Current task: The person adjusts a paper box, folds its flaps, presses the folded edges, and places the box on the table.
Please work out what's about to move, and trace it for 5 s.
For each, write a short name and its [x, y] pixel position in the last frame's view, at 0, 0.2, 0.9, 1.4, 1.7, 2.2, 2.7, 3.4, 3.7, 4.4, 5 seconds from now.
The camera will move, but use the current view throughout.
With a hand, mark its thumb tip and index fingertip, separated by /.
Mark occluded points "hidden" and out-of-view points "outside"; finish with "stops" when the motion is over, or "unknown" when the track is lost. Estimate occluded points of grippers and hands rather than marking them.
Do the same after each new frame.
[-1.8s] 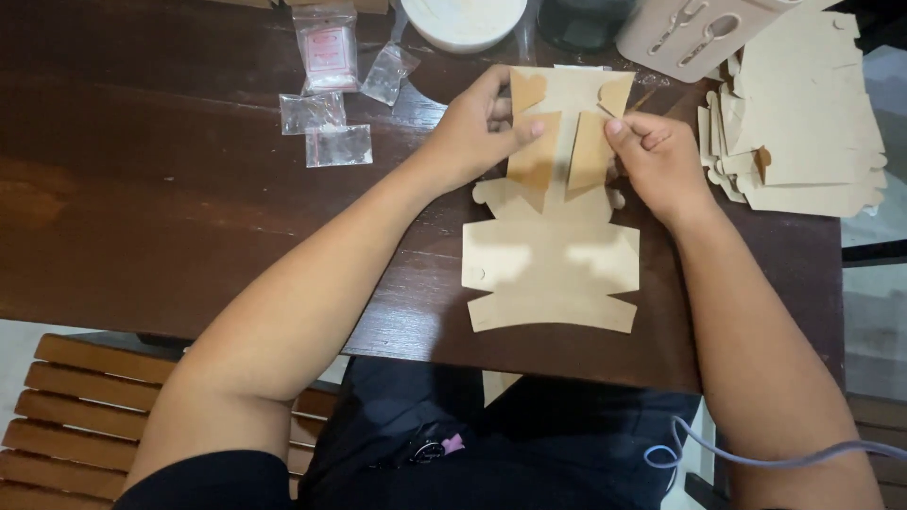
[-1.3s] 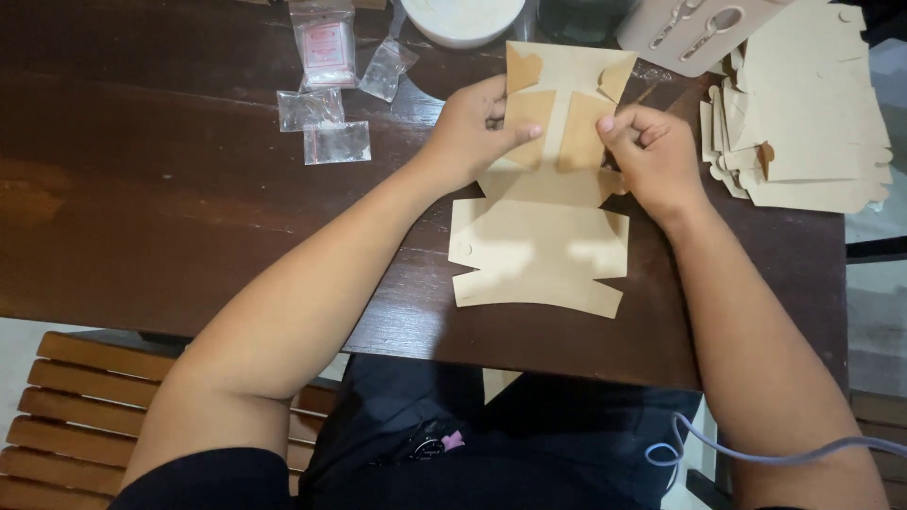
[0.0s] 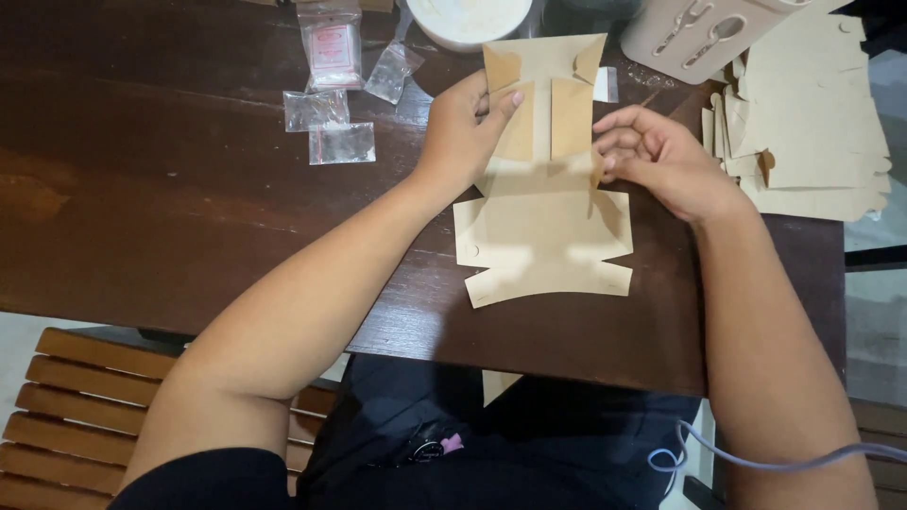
kraft paper box blank: [543, 178] [542, 180] [525, 194] [521, 203] [517, 202] [516, 203] [517, 202] [516, 201] [519, 200] [517, 199] [513, 216]
left hand: [517, 94]/[523, 80] [516, 93]/[520, 80] [554, 156]/[556, 78] [550, 176]/[555, 130] [547, 178]/[552, 130] [548, 179]/[552, 130] [547, 178]/[553, 128] [550, 173]/[554, 127] [550, 175]/[554, 128] [549, 176]/[553, 126] [543, 185]/[541, 145]
right hand: [603, 161]/[595, 133] [591, 171]/[591, 143] [563, 179]/[565, 133] [572, 206]/[572, 176] [578, 240]/[568, 194] [566, 250]/[564, 188] [564, 243]/[560, 185] [561, 224]/[556, 176] [576, 230]/[561, 196] [578, 226]/[563, 198] [566, 213]/[554, 194]

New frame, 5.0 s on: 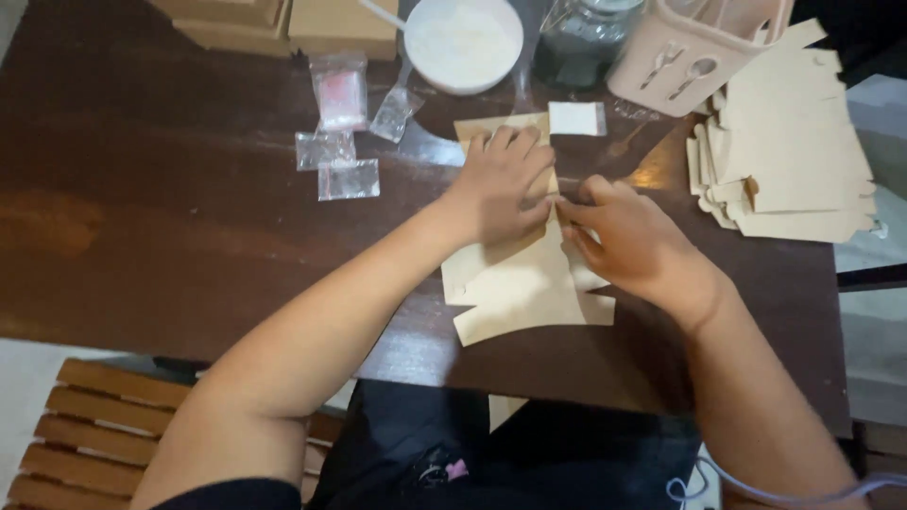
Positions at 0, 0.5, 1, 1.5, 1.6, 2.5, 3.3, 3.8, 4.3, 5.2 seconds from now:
kraft paper box blank: [519, 234] [514, 298] [496, 299] stops
left hand: [549, 204]/[546, 166] [542, 270]/[535, 220] [533, 279]/[547, 218] [541, 276]/[544, 224] [540, 274]/[544, 224] [541, 278]/[544, 224] [543, 261]/[542, 226] [543, 265]/[544, 227] [544, 268]/[543, 226] [527, 283]/[538, 231]
right hand: [570, 232]/[559, 213] [553, 270]/[560, 268] [556, 316]/[556, 314] [556, 297]/[553, 296] [555, 292]/[551, 289] [550, 292]/[551, 292] [552, 297]/[550, 300] [552, 297]/[546, 294] [547, 311]/[547, 311] [546, 313]/[550, 320]

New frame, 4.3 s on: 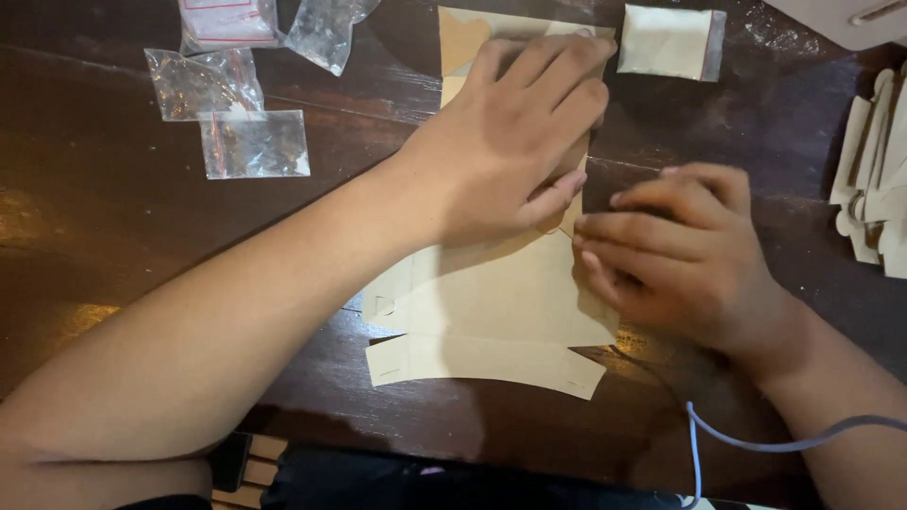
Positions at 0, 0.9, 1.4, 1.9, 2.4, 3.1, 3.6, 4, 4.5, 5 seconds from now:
left hand: [580, 175]/[590, 107] [553, 197]/[581, 116] [556, 200]/[585, 109] [558, 201]/[586, 109] [567, 203]/[590, 107] [560, 204]/[593, 105] stops
right hand: [577, 239]/[577, 239] [576, 242]/[579, 251] [575, 234]/[578, 237] [583, 221]/[589, 225] [597, 206]/[583, 197] [574, 242]/[586, 216] [688, 178]/[666, 136] [690, 173]/[685, 177] [689, 160]/[672, 172] [678, 197]/[681, 184]

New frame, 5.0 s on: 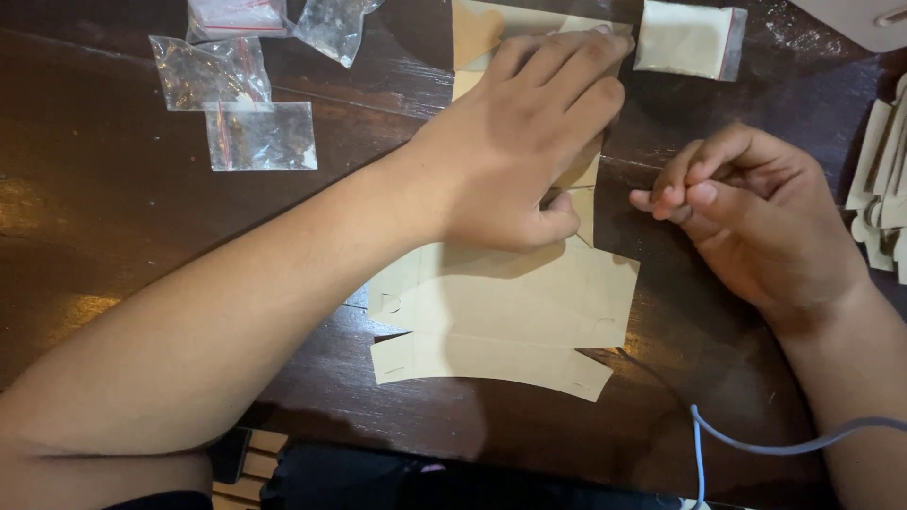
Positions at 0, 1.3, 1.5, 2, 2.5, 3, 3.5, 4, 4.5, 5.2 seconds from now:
right hand: [692, 199]/[696, 186] [690, 214]/[698, 215] [614, 254]/[615, 256] [584, 249]/[591, 246] [593, 240]/[595, 255] [596, 239]/[590, 247] [588, 236]/[600, 242] [597, 222]/[590, 218] [616, 216]/[591, 202] [606, 235]/[595, 228]

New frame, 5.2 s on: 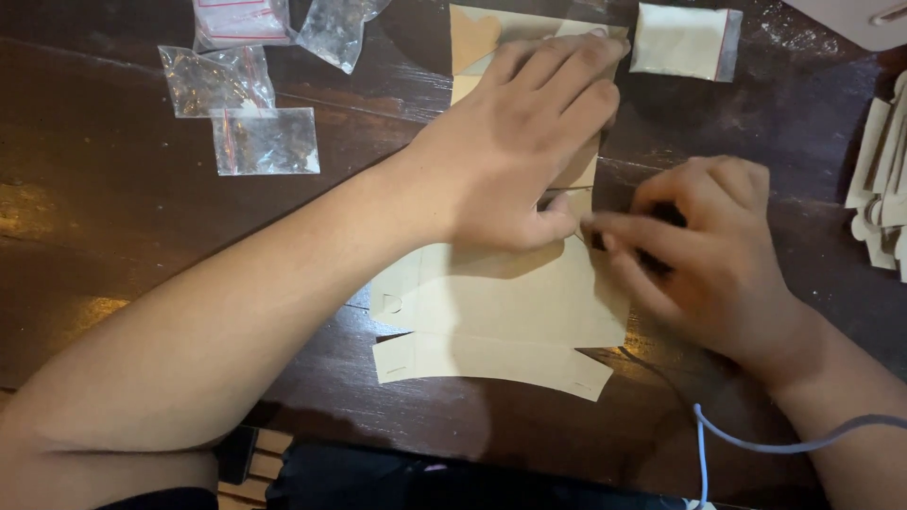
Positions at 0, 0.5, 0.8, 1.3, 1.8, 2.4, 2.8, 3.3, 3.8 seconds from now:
right hand: [606, 235]/[596, 227] [615, 206]/[585, 194] [614, 208]/[586, 195] [621, 230]/[593, 218] [606, 241]/[591, 241] [623, 216]/[593, 196] [614, 209]/[588, 200] [606, 244]/[595, 239] [607, 219]/[596, 233]

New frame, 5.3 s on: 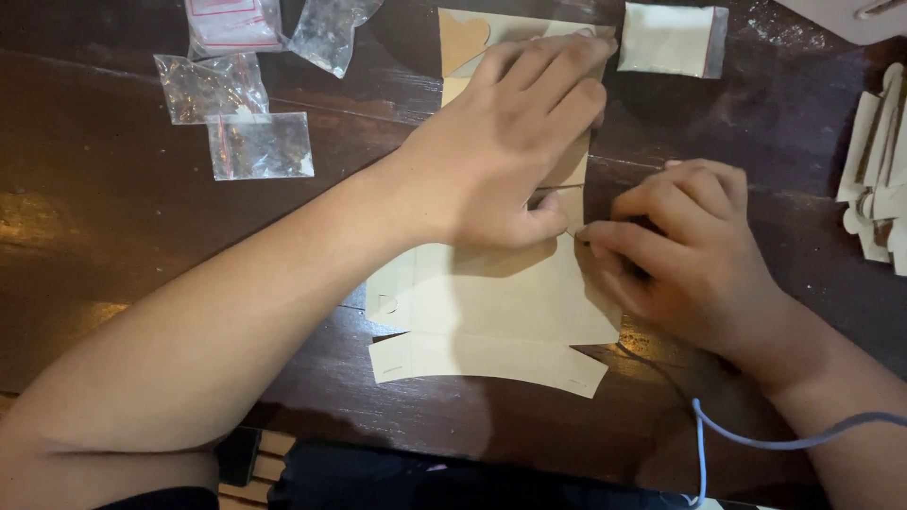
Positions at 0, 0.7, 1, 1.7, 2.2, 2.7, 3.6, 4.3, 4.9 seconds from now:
right hand: [587, 232]/[590, 238] [583, 236]/[595, 238] [605, 216]/[587, 204] [608, 221]/[586, 205] [595, 222]/[586, 221] [590, 244]/[586, 250] [596, 234]/[587, 238] [601, 239]/[589, 240] [620, 212]/[589, 195]

